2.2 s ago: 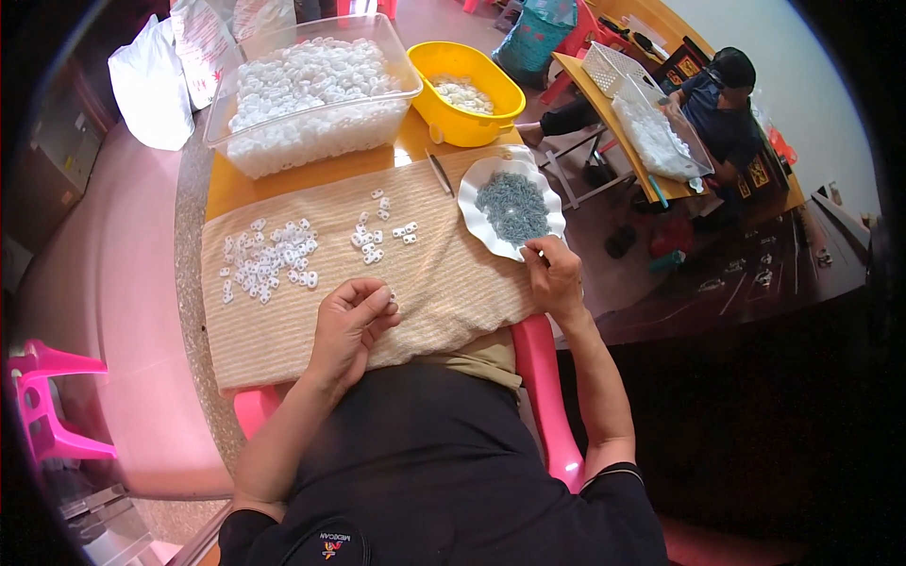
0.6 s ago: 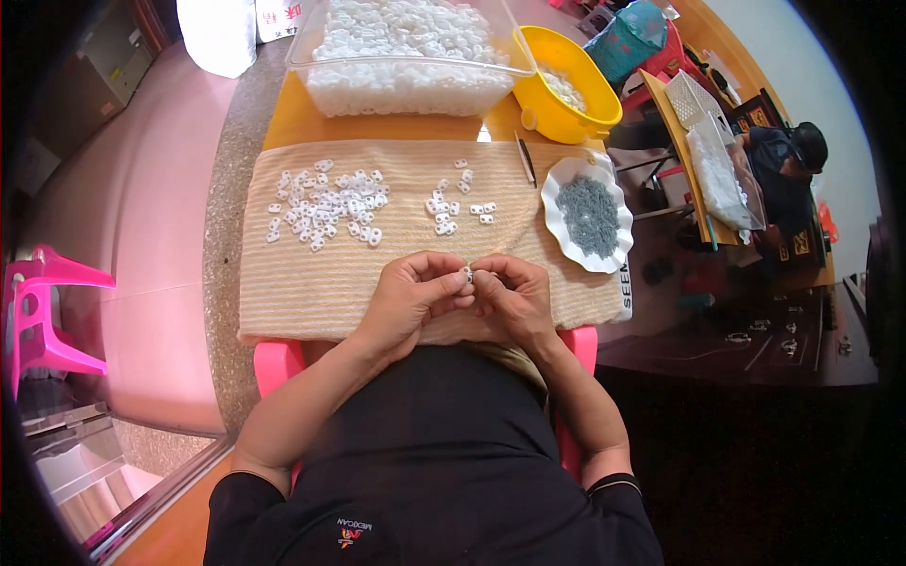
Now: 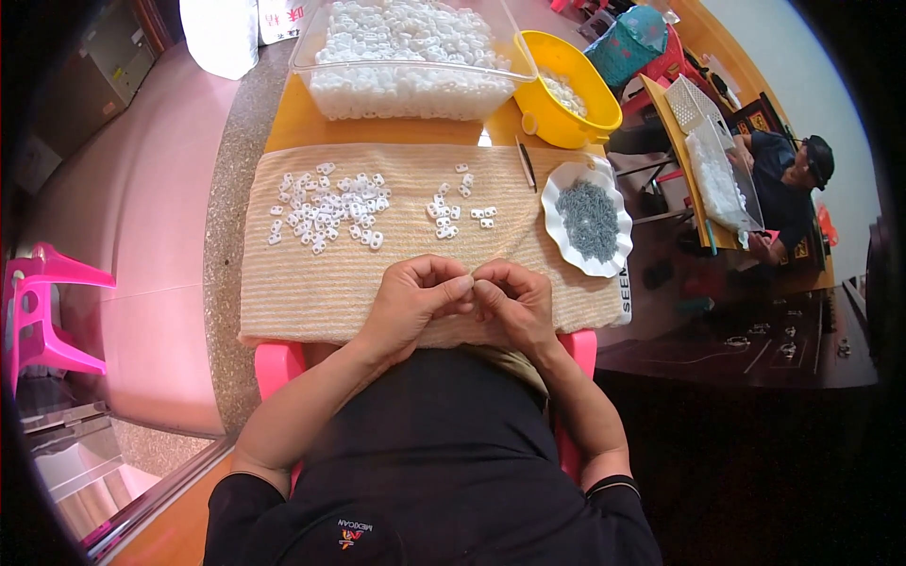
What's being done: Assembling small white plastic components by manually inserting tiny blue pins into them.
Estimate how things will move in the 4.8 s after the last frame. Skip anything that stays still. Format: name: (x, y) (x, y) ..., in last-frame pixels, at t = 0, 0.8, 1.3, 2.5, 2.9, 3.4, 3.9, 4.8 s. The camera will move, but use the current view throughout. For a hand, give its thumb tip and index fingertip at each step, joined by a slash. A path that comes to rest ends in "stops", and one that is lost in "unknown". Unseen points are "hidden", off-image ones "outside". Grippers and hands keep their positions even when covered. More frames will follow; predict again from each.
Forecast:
left hand: (464, 280)/(466, 278) (469, 286)/(456, 282) (468, 287)/(453, 283) (468, 281)/(457, 278) (469, 284)/(454, 280) stops

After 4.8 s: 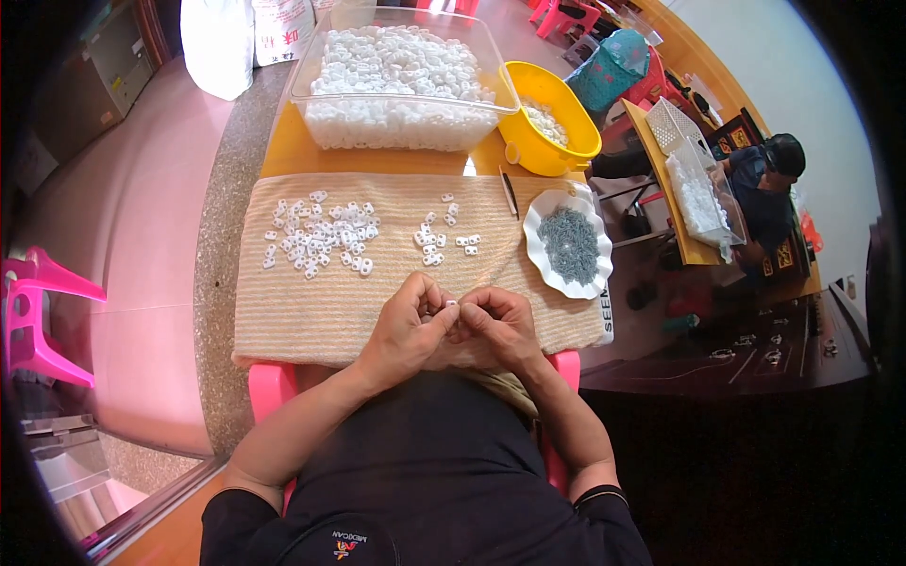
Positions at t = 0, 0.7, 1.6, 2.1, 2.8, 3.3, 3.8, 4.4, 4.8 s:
white two-hole plastic piece: (452, 303) hidden (439, 293) (434, 288) (430, 284) (431, 286) (420, 272) (405, 257) (428, 277)
left hand: (456, 309)/(436, 308) (458, 311)/(456, 306) (443, 296)/(444, 292) (438, 290)/(440, 285) (436, 287)/(437, 279) (436, 286)/(437, 279) (421, 276)/(425, 265) (403, 262)/(403, 247) (424, 278)/(426, 270)
right hand: (467, 306)/(458, 311) (469, 308)/(460, 308) (478, 290)/(470, 293) (494, 288)/(490, 287) (471, 332)/(466, 325) (493, 342)/(486, 333) (524, 317)/(525, 313) (520, 306)/(520, 304) (496, 294)/(495, 290)

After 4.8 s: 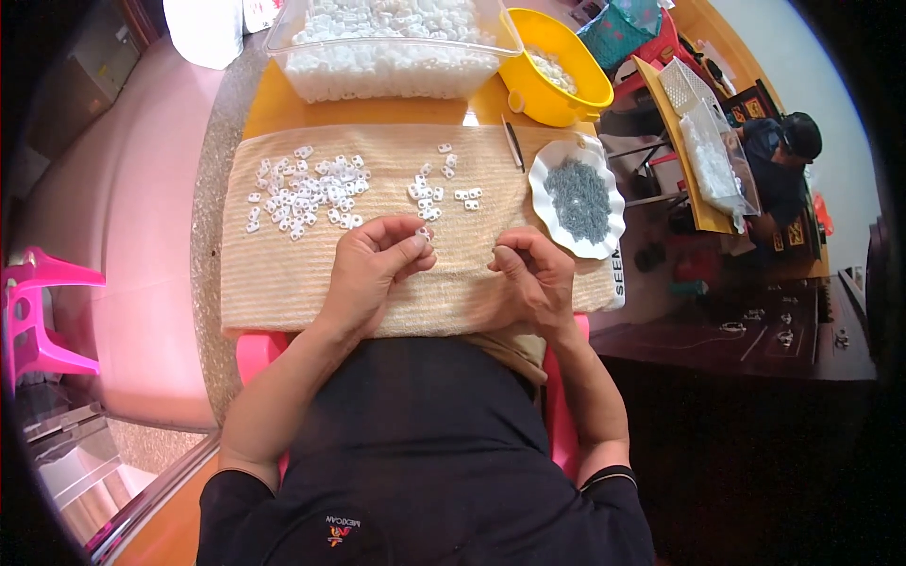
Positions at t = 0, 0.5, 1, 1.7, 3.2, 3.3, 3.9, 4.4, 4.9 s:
white two-hole plastic piece: (423, 233) (442, 251) (450, 258) stops
tiny blue pin: (494, 250) (464, 254) (454, 256) (455, 257) hidden hidden (456, 257) (458, 257) hidden
left hand: (419, 235)/(421, 226) (438, 253)/(441, 245) (444, 262)/(448, 251) stops
right hand: (500, 252)/(498, 247) (470, 253)/(467, 253) (462, 259)/(461, 259) (462, 262)/(460, 262) (463, 259)/(460, 266) (464, 259)/(461, 267) (471, 257)/(457, 260) (467, 263)/(458, 257) (473, 255)/(468, 250)

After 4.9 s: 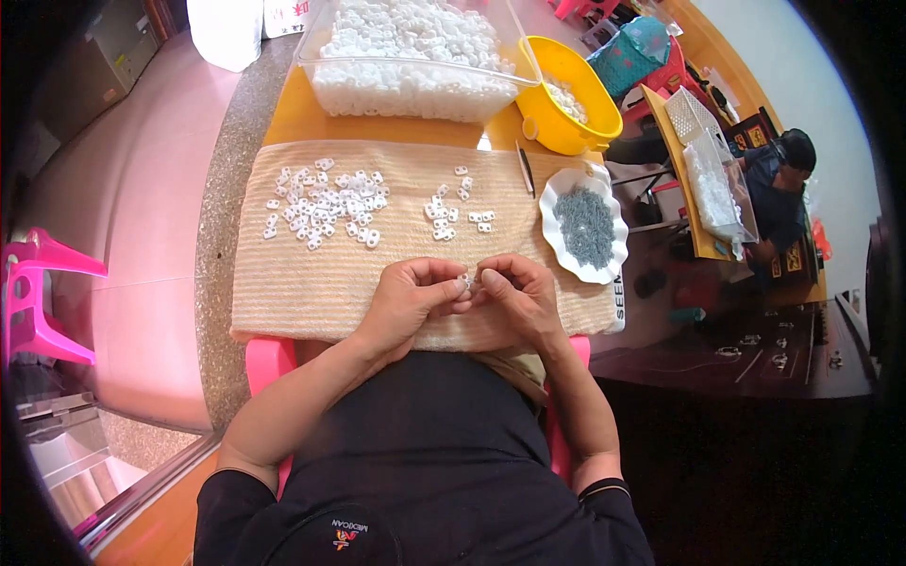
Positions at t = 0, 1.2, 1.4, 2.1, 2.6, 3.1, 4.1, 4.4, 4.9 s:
white two-hole plastic cover piece: (467, 183) (467, 183) (467, 183) (470, 196) (452, 215) (473, 221) (475, 243) hidden hidden
right hand: (484, 275)/(479, 270) (484, 228)/(486, 219) (484, 202)/(481, 191) (461, 203)/(461, 191) (442, 222)/(444, 211) (479, 227)/(477, 218) (484, 248)/(479, 244) (491, 248)/(484, 238) (490, 259)/(483, 249)

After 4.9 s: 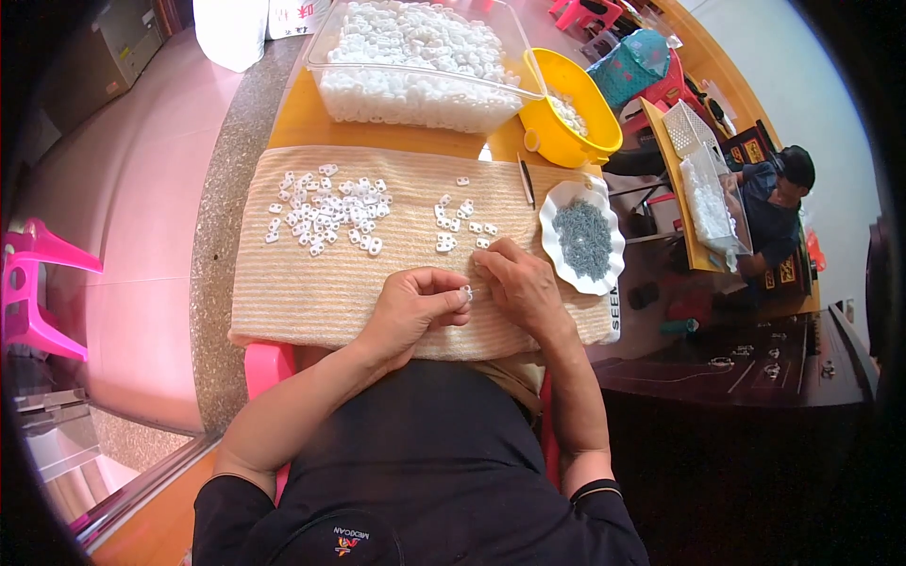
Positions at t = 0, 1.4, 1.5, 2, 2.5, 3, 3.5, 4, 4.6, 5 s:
white two-hole plastic cover piece: hidden (489, 274) (490, 276) (486, 280) (484, 285) (486, 285) (484, 285) (481, 289) stops
right hand: (490, 269)/(483, 259) (487, 286)/(485, 265) (490, 288)/(487, 266) (487, 291)/(483, 270) (486, 296)/(481, 275) (488, 295)/(482, 274) (487, 295)/(480, 275) (485, 297)/(476, 277) stops

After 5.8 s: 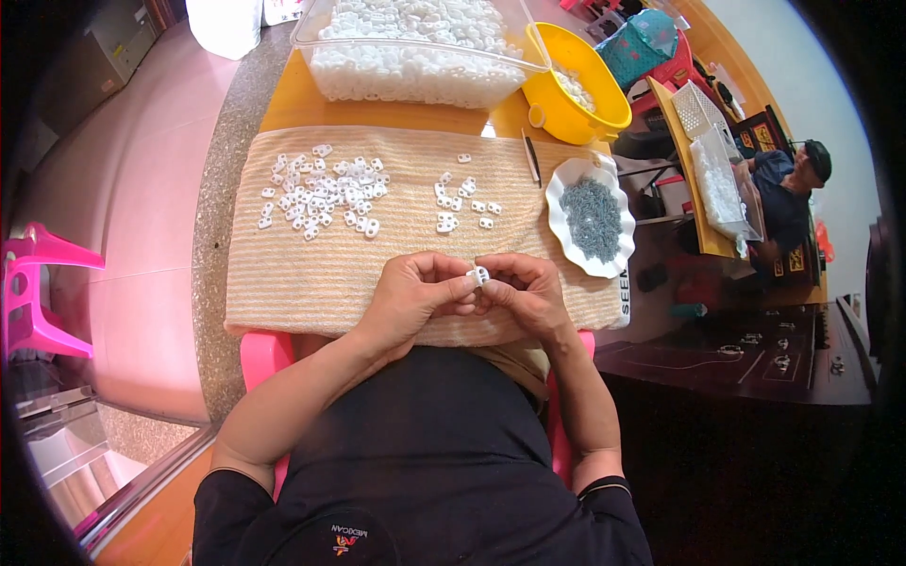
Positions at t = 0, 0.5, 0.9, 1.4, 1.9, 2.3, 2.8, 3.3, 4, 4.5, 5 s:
white two-hole plastic piece: (474, 276) (477, 276) (480, 277) (480, 282) (499, 263) (609, 96) hidden hidden hidden hidden hidden
white two-hole plastic cover piece: (481, 275) (482, 276) (484, 279) (481, 282) (501, 263) (609, 96) hidden hidden hidden hidden hidden
white two-hole plastic piece: (478, 205) (478, 205) (478, 205) (478, 205) (478, 205) (478, 205) (478, 205) (476, 229) (472, 268) (472, 277) (473, 279)
left hand: (471, 277)/(473, 274) (471, 279)/(474, 275) (476, 280)/(473, 277) (478, 285)/(470, 288) (474, 274)/(477, 283) (474, 275)/(477, 281) (473, 275)/(478, 282) (472, 271)/(478, 277) (459, 263)/(465, 267) (463, 268)/(467, 273) (465, 270)/(467, 274)
right hand: (485, 284)/(476, 262) (485, 286)/(476, 264) (486, 287)/(476, 265) (482, 296)/(473, 275) (501, 264)/(500, 256) (620, 104)/(622, 103) (492, 211)/(494, 198) (483, 212)/(485, 207) (481, 280)/(476, 262) (572, 256)/(584, 242) (566, 263)/(579, 248)

